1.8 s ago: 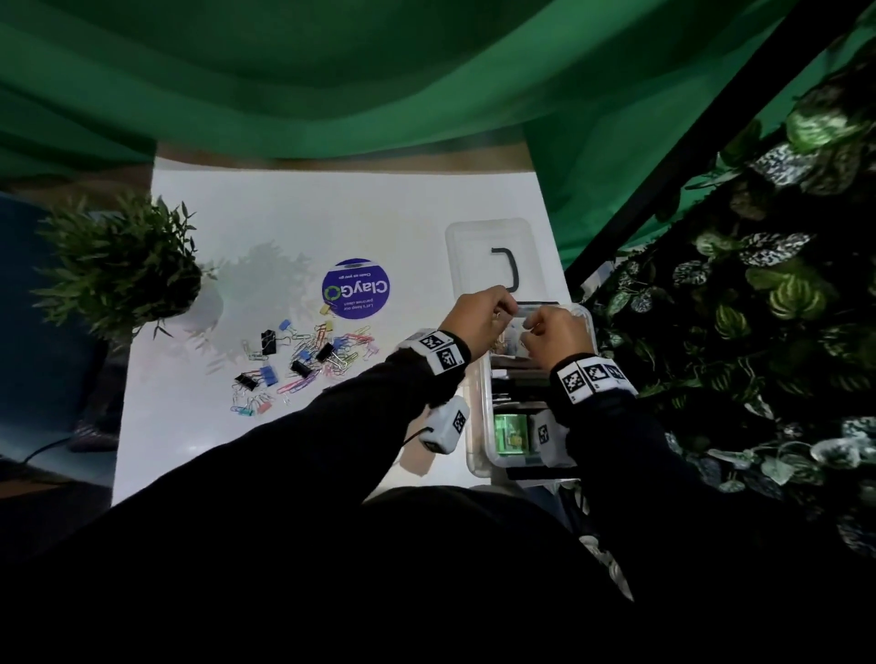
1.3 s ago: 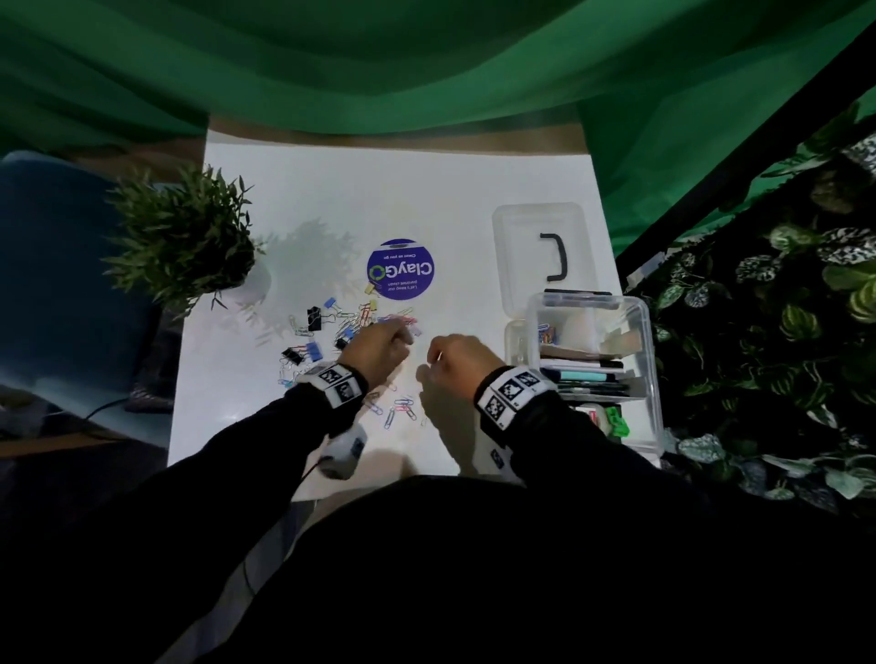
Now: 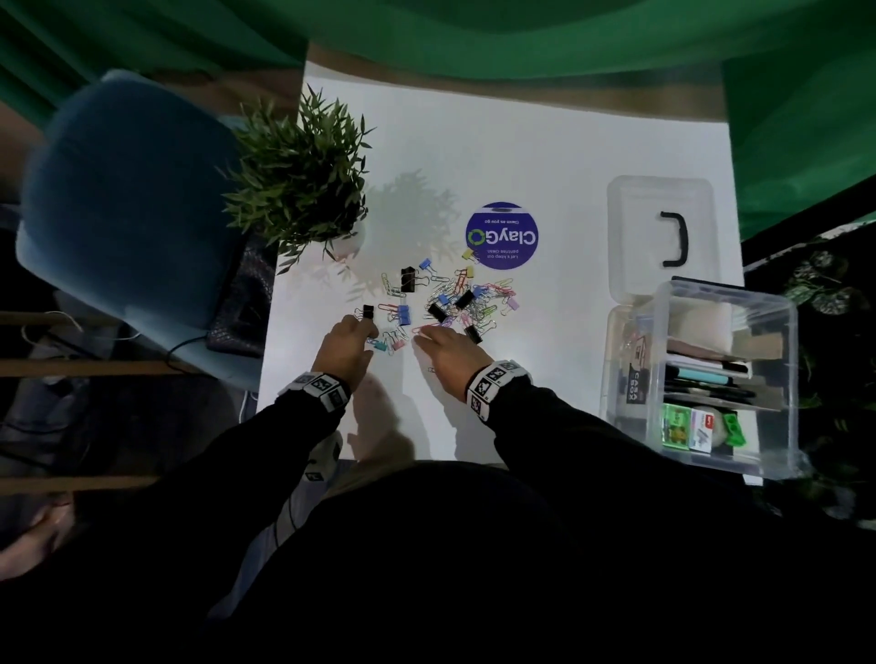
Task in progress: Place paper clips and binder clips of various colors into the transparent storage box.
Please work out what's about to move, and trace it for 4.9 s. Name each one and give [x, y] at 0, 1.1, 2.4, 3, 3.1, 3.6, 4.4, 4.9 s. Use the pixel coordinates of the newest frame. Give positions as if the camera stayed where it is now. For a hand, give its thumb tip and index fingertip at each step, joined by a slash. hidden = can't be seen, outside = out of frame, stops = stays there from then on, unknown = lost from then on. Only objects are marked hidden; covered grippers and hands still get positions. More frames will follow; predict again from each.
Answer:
red and pink paper clips: hidden hidden hidden hidden hidden hidden [473, 366] [637, 322]
left hand: [365, 359]/[372, 339] [367, 364]/[366, 361] [354, 332]/[359, 322] [378, 351]/[366, 349] [383, 343]/[369, 344] [381, 369]/[388, 355] [438, 373]/[444, 366] [460, 369]/[471, 374]
right hand: [443, 364]/[419, 335] [393, 348]/[396, 332] [409, 338]/[386, 314] [436, 372]/[406, 354] [439, 375]/[412, 364] [475, 381]/[440, 364] [482, 361]/[479, 355] [650, 331]/[653, 325]

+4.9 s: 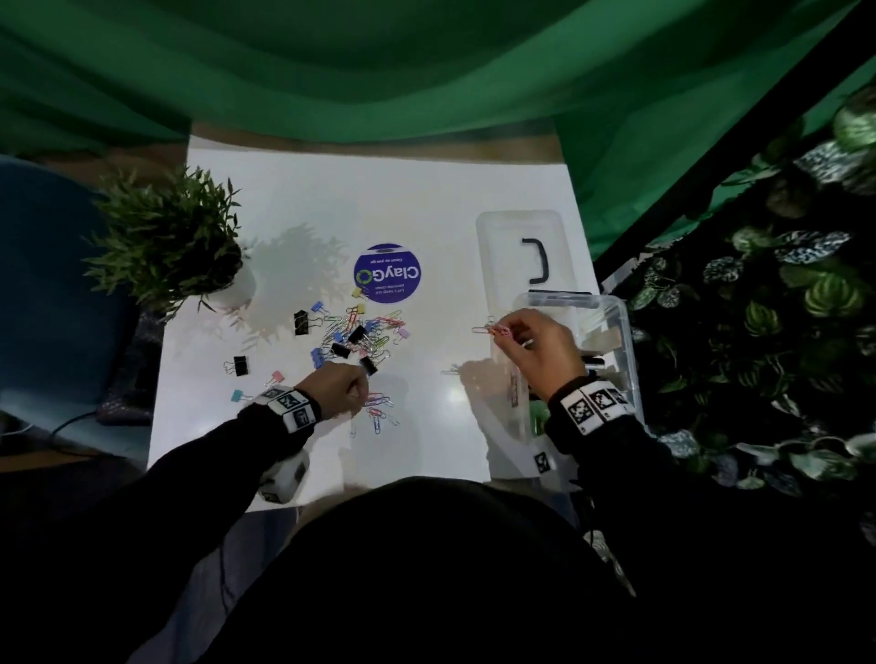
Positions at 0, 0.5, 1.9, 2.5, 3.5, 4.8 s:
left hand: [351, 398]/[360, 401] [553, 324]/[559, 323] [360, 407]/[359, 398] [342, 394]/[341, 391] [459, 331]/[463, 324] [340, 411]/[341, 408]
right hand: [499, 336]/[501, 331] [571, 327]/[570, 318] [374, 433]/[382, 392] [391, 393]/[392, 387] [519, 317]/[517, 299] [400, 390]/[401, 381]

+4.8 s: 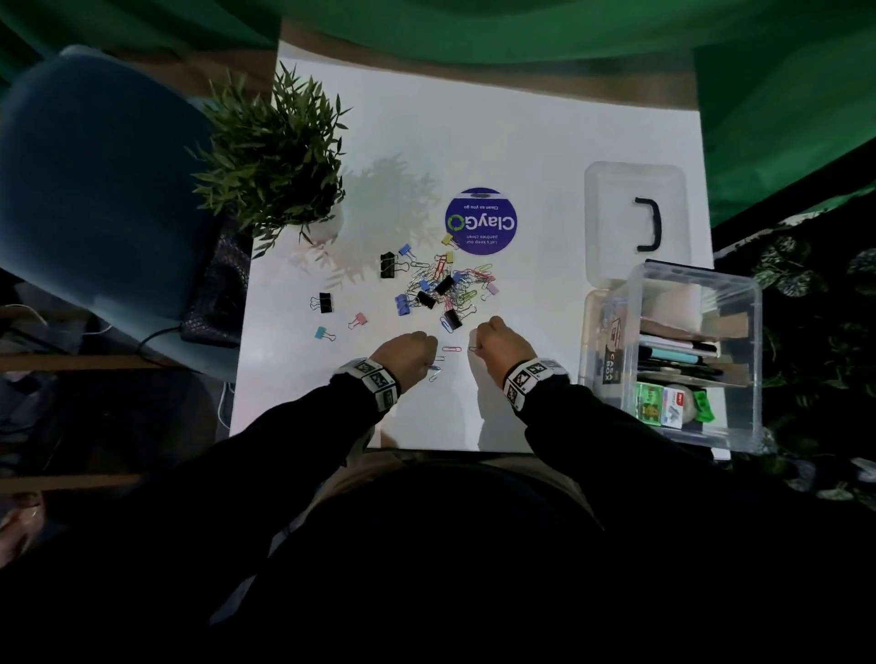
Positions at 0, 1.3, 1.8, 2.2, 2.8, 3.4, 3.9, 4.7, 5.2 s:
bunch of colored paper clips: hidden hidden hidden [483, 275] [479, 270] [499, 267] [517, 263] hidden hidden
left hand: [422, 362]/[424, 360] [668, 298]/[671, 281] [440, 363]/[439, 359] [437, 373]/[436, 376] [440, 327]/[447, 323] [435, 288]/[440, 288] [454, 287]/[442, 273] [670, 296]/[668, 286] [454, 272]/[443, 256]
right hand: [484, 349]/[485, 339] [701, 285]/[690, 289] [503, 354]/[492, 336] [499, 360]/[496, 355] [492, 265]/[496, 266] [492, 273]/[486, 265] [508, 267]/[507, 269] [694, 287]/[690, 284] [525, 273]/[521, 266]

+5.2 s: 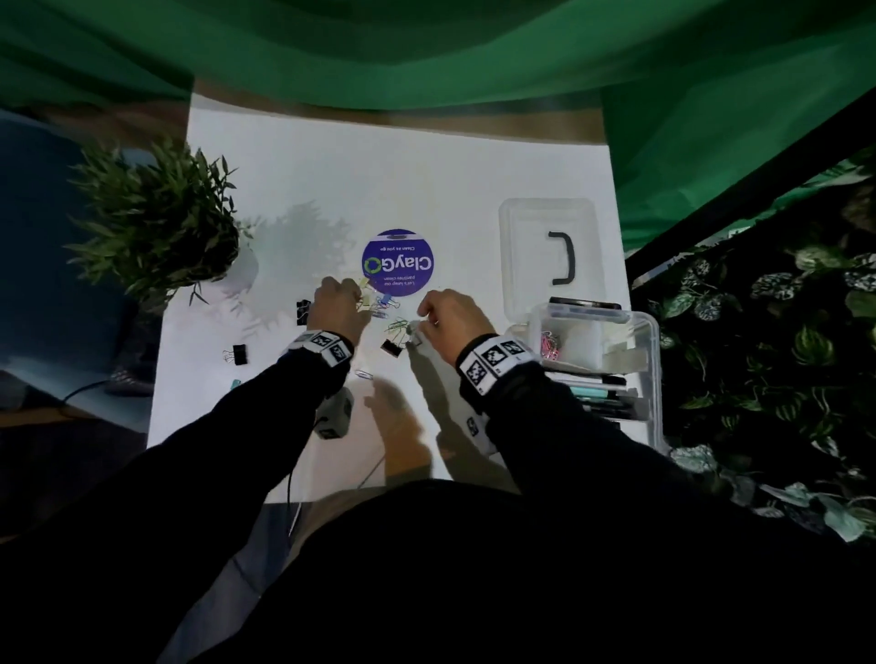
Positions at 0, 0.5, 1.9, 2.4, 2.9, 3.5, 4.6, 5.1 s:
left hand: [367, 317]/[356, 302] [337, 339]/[341, 331] [499, 317]/[505, 309] [347, 346]/[354, 312] [337, 320]/[356, 293] [333, 356]/[320, 346] [323, 349]/[319, 329] [342, 332]/[342, 336]
right hand: [425, 321]/[424, 313] [392, 332]/[390, 311] [555, 294]/[545, 287] [397, 328]/[381, 314] [397, 294]/[371, 263] [389, 331]/[379, 310] [415, 323]/[411, 319] [563, 329]/[562, 325]

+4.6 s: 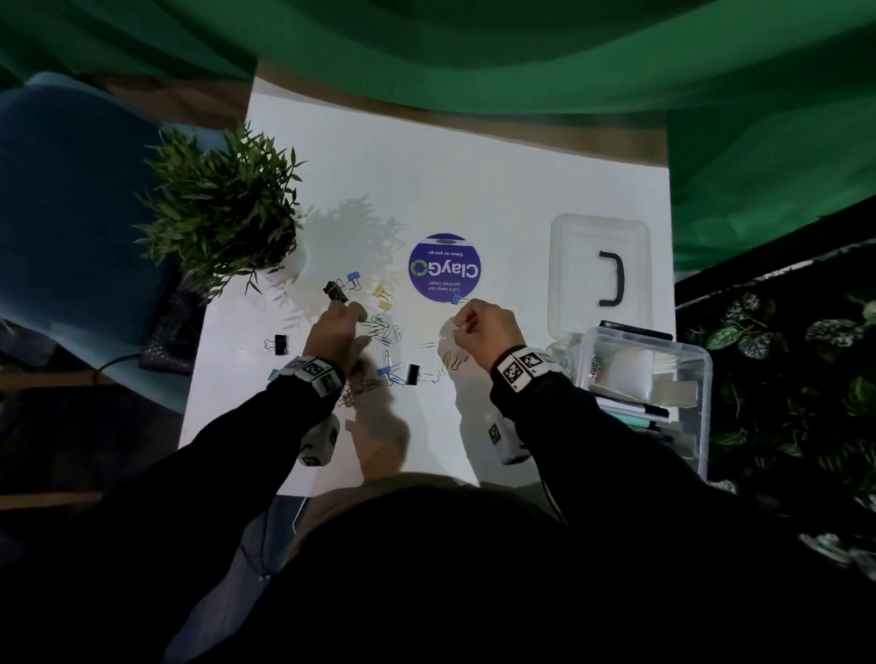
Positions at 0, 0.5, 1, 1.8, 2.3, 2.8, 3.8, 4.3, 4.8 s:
left hand: [364, 349]/[361, 327] [385, 334]/[383, 337] [595, 350]/[598, 352] [395, 342]/[393, 326] [372, 362]/[366, 338] [358, 351]/[374, 352] [500, 331]/[508, 323] [553, 349]/[566, 344] [346, 385]/[342, 373]
right hand: [462, 333]/[458, 328] [615, 357]/[614, 351] [687, 372]/[692, 339] [534, 322]/[531, 296] [432, 350]/[421, 328] [423, 344]/[422, 326] [527, 325]/[522, 331] [598, 338]/[588, 323] [417, 393]/[405, 370]

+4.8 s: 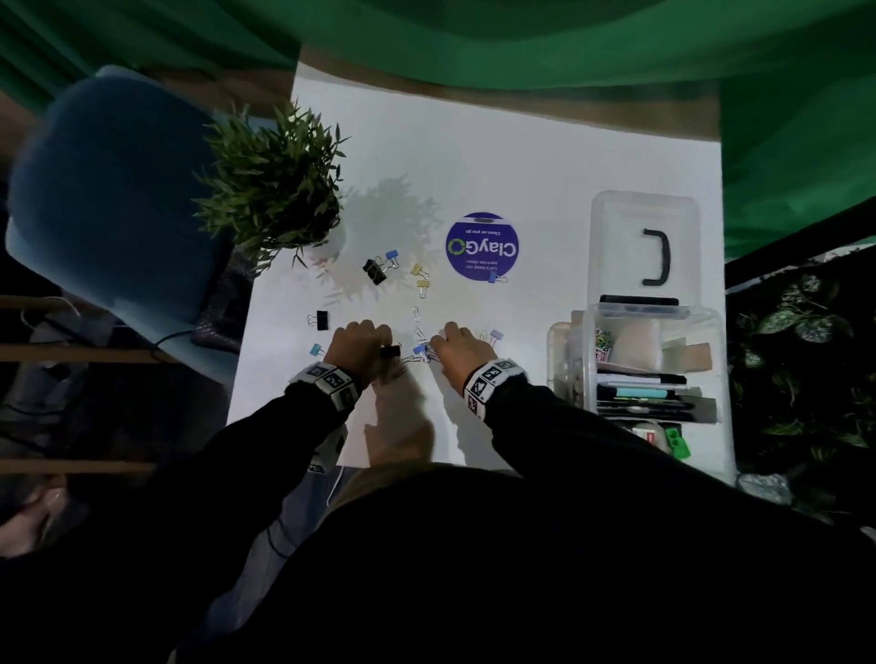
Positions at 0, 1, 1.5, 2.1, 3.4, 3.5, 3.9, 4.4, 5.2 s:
pale paper clips: hidden hidden hidden hidden hidden hidden [410, 362] [493, 333] hidden
left hand: [385, 359]/[381, 348] [364, 370]/[373, 352] [422, 349]/[407, 336] [406, 325]/[400, 319] [392, 394]/[390, 373] [404, 370]/[397, 362] [409, 358]/[407, 365] [484, 334]/[483, 339] [440, 353]/[438, 337]
right hand: [454, 369]/[442, 347] [467, 369]/[440, 345] [439, 346]/[420, 314] [453, 371]/[430, 350] [427, 372]/[425, 359] [429, 370]/[426, 358] [453, 359]/[448, 354] [614, 314]/[607, 309] [527, 339]/[514, 326]

